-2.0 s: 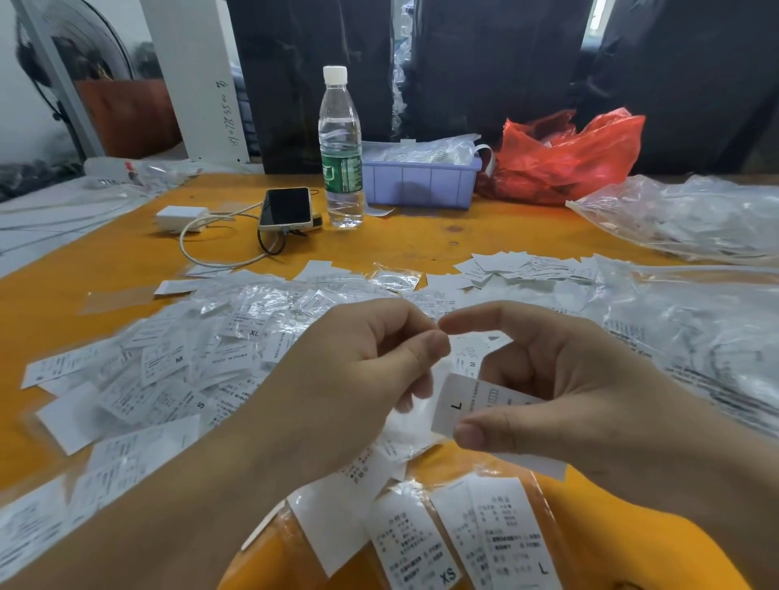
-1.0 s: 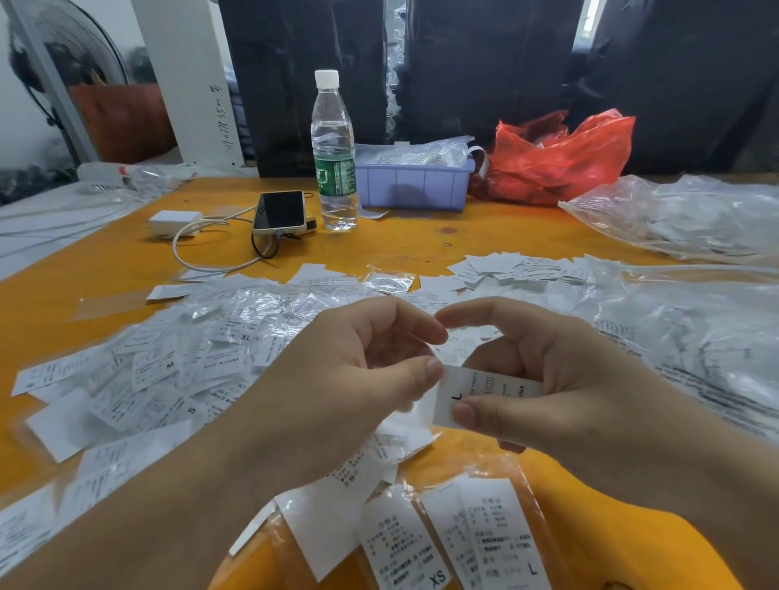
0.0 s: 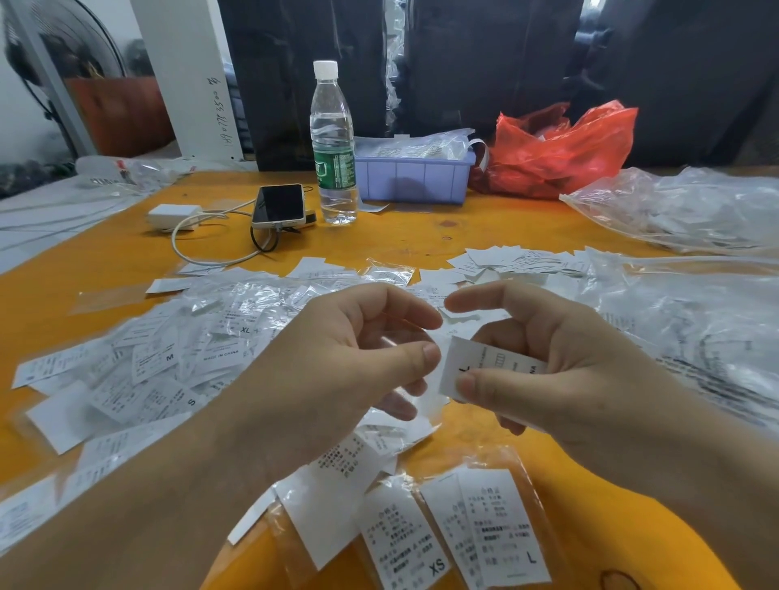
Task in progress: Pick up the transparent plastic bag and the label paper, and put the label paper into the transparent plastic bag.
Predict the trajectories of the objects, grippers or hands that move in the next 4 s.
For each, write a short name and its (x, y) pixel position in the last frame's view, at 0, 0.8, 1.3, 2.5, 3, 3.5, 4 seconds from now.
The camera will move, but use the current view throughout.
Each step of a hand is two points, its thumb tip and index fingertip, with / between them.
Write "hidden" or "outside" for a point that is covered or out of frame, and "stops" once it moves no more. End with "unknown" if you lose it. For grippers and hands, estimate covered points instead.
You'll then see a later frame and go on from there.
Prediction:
white paper label marked L: (493, 372) (499, 357) (482, 374) (432, 333) (406, 332) (409, 339) (429, 304)
small transparent plastic bag: (411, 341) (395, 336) (395, 330) (385, 312) (400, 327) (407, 335) (427, 301)
left hand: (442, 359)/(452, 334) (442, 351)/(449, 315) (445, 343)/(448, 305) (422, 320)/(417, 278) (471, 375)/(440, 287) (459, 377)/(444, 298) (434, 352)/(442, 316)
right hand: (460, 390)/(436, 310) (461, 366)/(446, 312) (446, 391)/(432, 321) (473, 359)/(455, 349) (456, 368)/(441, 381) (455, 373)/(435, 330) (464, 337)/(483, 353)

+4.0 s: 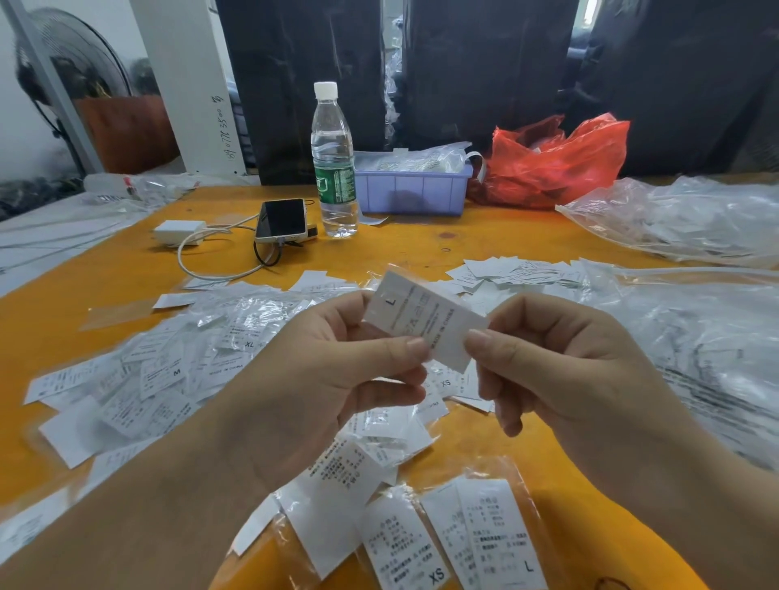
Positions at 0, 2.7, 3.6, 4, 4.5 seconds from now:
white paper label marked M: hidden hidden hidden (563, 330) (401, 311)
small transparent plastic bag: hidden hidden hidden (595, 350) (432, 319)
left hand: (430, 366)/(439, 330) (598, 391)/(644, 367) (626, 345)/(645, 350) (564, 338)/(596, 308) (418, 312)/(445, 306)
right hand: (459, 352)/(477, 367) (755, 438)/(724, 412) (749, 398)/(703, 385) (624, 363)/(584, 350) (469, 325)/(482, 295)

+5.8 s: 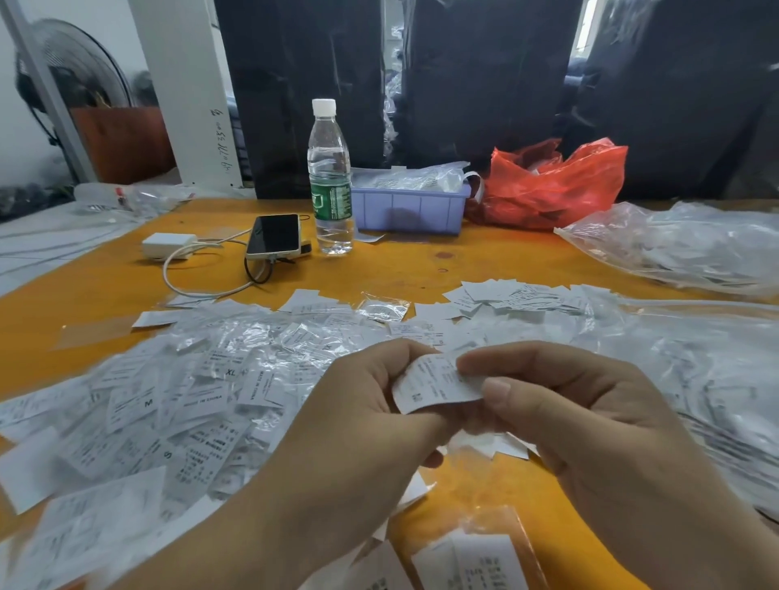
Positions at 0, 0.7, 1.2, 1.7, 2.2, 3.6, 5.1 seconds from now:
white paper label marked M: (436, 382) (511, 355) (502, 357) (529, 346) (531, 354) (506, 377) (519, 398)
small transparent plastic bag: (446, 401) (429, 387) (428, 379) (429, 379) (425, 376) stops
left hand: (484, 413)/(484, 379) (463, 380)/(466, 380) (461, 393)/(463, 387) (463, 388)/(459, 384) (477, 397)/(462, 387) (463, 389)/(468, 376) (459, 387)/(464, 389)
right hand: (486, 406)/(455, 369) (526, 385)/(493, 336) (505, 388)/(486, 367) (506, 390)/(503, 378) (504, 395)/(507, 373) (486, 414)/(480, 373) (495, 419)/(482, 410)

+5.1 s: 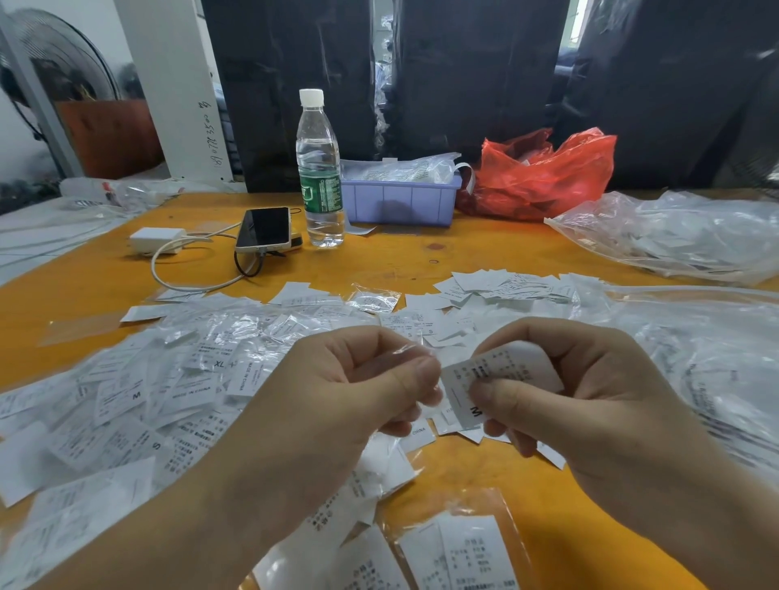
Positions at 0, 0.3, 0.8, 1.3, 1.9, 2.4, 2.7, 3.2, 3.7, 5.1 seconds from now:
white paper label marked M: (500, 381) (494, 384) (495, 365) (481, 375) (458, 368) (431, 375) (409, 378) (419, 374) (422, 380) hidden
small transparent plastic bag: (408, 359) (413, 368) (412, 372) (416, 385) (418, 376) (419, 377) (409, 378) (417, 375) (420, 381) hidden
left hand: (441, 372)/(448, 374) (450, 385)/(458, 390) (446, 387)/(456, 382) (463, 413)/(469, 415) (454, 405)/(456, 371) (451, 380)/(452, 367) (457, 392)/(453, 381) (426, 350)/(429, 366) (408, 348)/(422, 366) (406, 383)/(392, 347)
right hand: (476, 402)/(463, 393) (467, 406)/(458, 409) (479, 390)/(467, 387) (460, 407)/(447, 391) (469, 383)/(455, 390) (480, 377)/(466, 382) (455, 407)/(442, 409) (473, 397)/(458, 387) (456, 372)/(463, 381) (459, 405)/(458, 388)

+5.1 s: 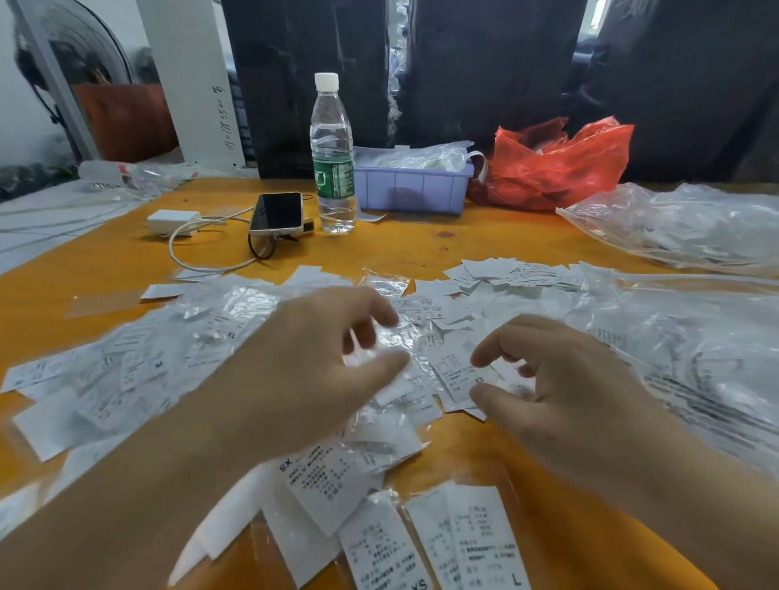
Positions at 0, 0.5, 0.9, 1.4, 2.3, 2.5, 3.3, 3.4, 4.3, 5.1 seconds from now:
white printed paper label: hidden hidden hidden (464, 391) (462, 387) (461, 378) (477, 347) (508, 351) hidden (471, 336)
left hand: (416, 358)/(403, 325) (405, 366)/(408, 318) (409, 394)/(401, 320) (391, 380)/(412, 326) (420, 389)/(436, 357) (445, 373)/(443, 357) (447, 321)/(456, 339) (478, 314)/(500, 330) (763, 387)/outside (479, 292)/(490, 322)
right hand: (466, 383)/(466, 367) (426, 444)/(420, 380) (429, 431)/(423, 354) (454, 393)/(435, 356) (471, 385)/(448, 356) (471, 387)/(447, 358) (555, 394)/(532, 357) (633, 386)/(603, 371) outside (478, 297)/(482, 344)

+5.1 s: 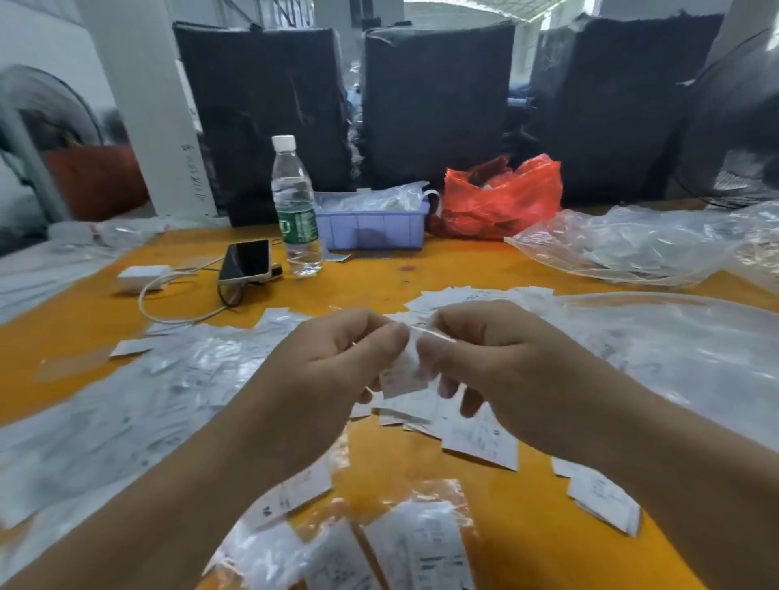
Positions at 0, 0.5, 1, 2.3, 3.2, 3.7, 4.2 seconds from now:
white printed paper label: (403, 367) (358, 380) (383, 367) (402, 378) (403, 367) (406, 384) (406, 367)
small transparent plastic bag: (426, 341) (383, 367) (388, 367) (376, 368) (380, 397) (380, 396) (376, 374)
left hand: (404, 329)/(423, 353) (360, 348)/(375, 359) (363, 341)/(370, 353) (385, 355)/(367, 328) (392, 401)/(390, 345) (380, 385)/(380, 343) (377, 371)/(386, 376)
right hand: (407, 333)/(417, 373) (380, 369)/(369, 392) (385, 384)/(392, 392) (392, 364)/(386, 371) (397, 385)/(375, 348) (389, 377)/(390, 379) (392, 364)/(394, 352)

